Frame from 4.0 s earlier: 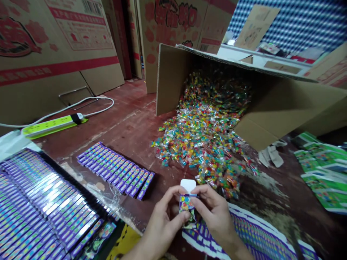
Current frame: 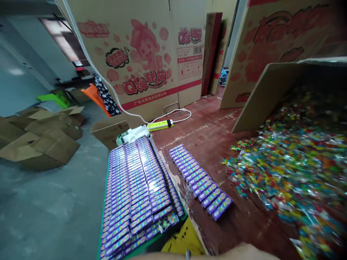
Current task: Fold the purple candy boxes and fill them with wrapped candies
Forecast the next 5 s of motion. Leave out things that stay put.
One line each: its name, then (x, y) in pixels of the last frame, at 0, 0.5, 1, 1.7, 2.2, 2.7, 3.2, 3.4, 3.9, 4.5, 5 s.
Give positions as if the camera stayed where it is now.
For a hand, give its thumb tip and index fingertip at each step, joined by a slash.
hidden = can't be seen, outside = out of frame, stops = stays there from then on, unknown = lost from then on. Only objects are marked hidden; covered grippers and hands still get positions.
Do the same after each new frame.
purple candy box: hidden hidden outside outside outside outside (286, 257) outside outside outside outside
yellow wrapped candy: hidden hidden hidden hidden hidden (311, 244) outside (313, 250) hidden hidden hidden

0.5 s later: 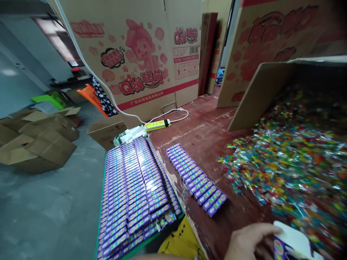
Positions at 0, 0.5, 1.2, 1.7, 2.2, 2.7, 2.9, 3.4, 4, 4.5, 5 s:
purple candy box: hidden outside outside outside outside (278, 250) (295, 258) (287, 253) outside outside outside
yellow wrapped candy: hidden hidden hidden hidden (302, 237) (332, 249) (302, 242) hidden hidden hidden hidden

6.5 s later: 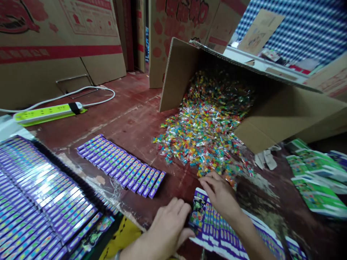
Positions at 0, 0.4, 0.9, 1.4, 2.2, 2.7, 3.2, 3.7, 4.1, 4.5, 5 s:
purple candy box: (197, 212) (207, 214) (197, 208) (196, 203) (196, 210) (194, 213) (194, 211) (195, 208) (199, 202) (203, 205) (207, 209)
orange-red wrapped candy: hidden hidden hidden hidden hidden hidden hidden hidden (237, 178) (213, 190) (207, 195)
left hand: (190, 234)/(189, 218) (196, 232)/(193, 206) (198, 210)/(198, 191) (195, 199)/(198, 197) (192, 206)/(192, 194) (188, 208)/(186, 195) (188, 203)/(189, 191) (190, 206)/(184, 192) (194, 206)/(192, 205) (200, 210)/(194, 207) (203, 216)/(195, 202)
right hand: (202, 181)/(197, 182) (208, 190)/(205, 195) (205, 216)/(198, 193) (199, 203)/(198, 195) (199, 198)/(197, 199) (195, 197)/(198, 197) (193, 212)/(194, 197) (229, 185)/(231, 177) (240, 179)/(237, 177) (225, 193)/(212, 190) (218, 198)/(208, 178)

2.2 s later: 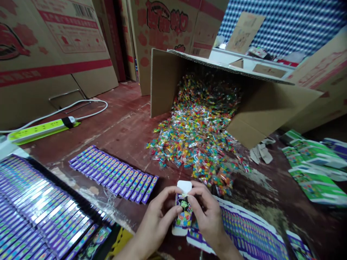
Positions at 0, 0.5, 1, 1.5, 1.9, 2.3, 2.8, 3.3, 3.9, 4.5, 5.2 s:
purple candy box: (183, 211) (181, 214) (181, 213) (183, 210) (187, 204) (191, 205) (193, 210) (190, 204) (188, 201) (185, 205) (182, 204)
orange-red wrapped candy: hidden hidden hidden hidden (230, 175) (203, 189) (196, 195) (192, 190) hidden hidden hidden
left hand: (182, 207)/(183, 196) (179, 210)/(176, 197) (179, 205)/(180, 193) (181, 208)/(176, 195) (185, 207)/(184, 207) (190, 211)/(186, 208) (193, 217)/(187, 204) (188, 210)/(185, 183) (183, 209)/(183, 184) (187, 209)/(187, 194) (178, 207)/(176, 188)
right hand: (191, 199)/(188, 200) (184, 198)/(188, 198) (182, 214)/(184, 199) (223, 184)/(225, 175) (233, 176)/(230, 175) (215, 192)/(202, 189) (207, 197)/(196, 178) (205, 202)/(200, 188) (196, 204)/(191, 189) (191, 201)/(188, 197) (184, 194)/(188, 194)

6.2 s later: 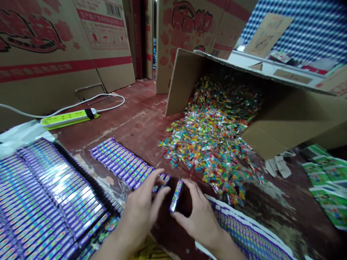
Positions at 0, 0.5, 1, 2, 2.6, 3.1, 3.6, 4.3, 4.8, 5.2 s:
purple candy box: (176, 196) (163, 194) stops
purple candy box: (212, 224) (212, 224) (212, 224) (210, 201) (211, 210) (212, 220) (213, 222) (216, 223) (218, 230) (216, 217)
left hand: (165, 190)/(164, 172) (169, 184)/(175, 179) (181, 205)/(192, 194) (224, 249)/(213, 199) unknown
right hand: (179, 211)/(182, 181) (161, 206)/(172, 174) (207, 190)/(202, 184) unknown

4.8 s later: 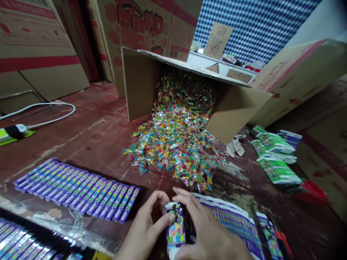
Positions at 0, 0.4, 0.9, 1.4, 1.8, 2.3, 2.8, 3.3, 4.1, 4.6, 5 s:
purple candy box: (176, 227) (175, 215) (176, 207) (169, 205) (171, 216) (167, 212) (161, 218) (135, 208) stops
purple candy box: hidden (177, 227) (177, 227) (177, 227) (177, 227) (177, 227) (177, 227) (177, 227) (177, 227) (183, 215) (166, 212)
orange and green wrapped candy: hidden (200, 177) (187, 186) hidden hidden hidden hidden hidden hidden hidden hidden
left hand: (174, 212)/(170, 207) (174, 222)/(174, 207) (172, 216)/(176, 205) (171, 213)/(168, 193) (172, 216)/(173, 201) (167, 214)/(163, 197) (162, 216)/(166, 201) (138, 216)/(138, 190) (153, 214)/(149, 185) (180, 234)/(175, 195) (182, 222)/(180, 191)
right hand: (181, 246)/(178, 194) (199, 180)/(198, 175) (191, 184)/(194, 182) (181, 194)/(176, 192) (178, 203)/(178, 205) (171, 198)/(176, 197) (168, 215)/(167, 207) (143, 235)/(142, 193) (181, 191)/(177, 189) (187, 190)/(189, 196) (182, 212)/(176, 194)

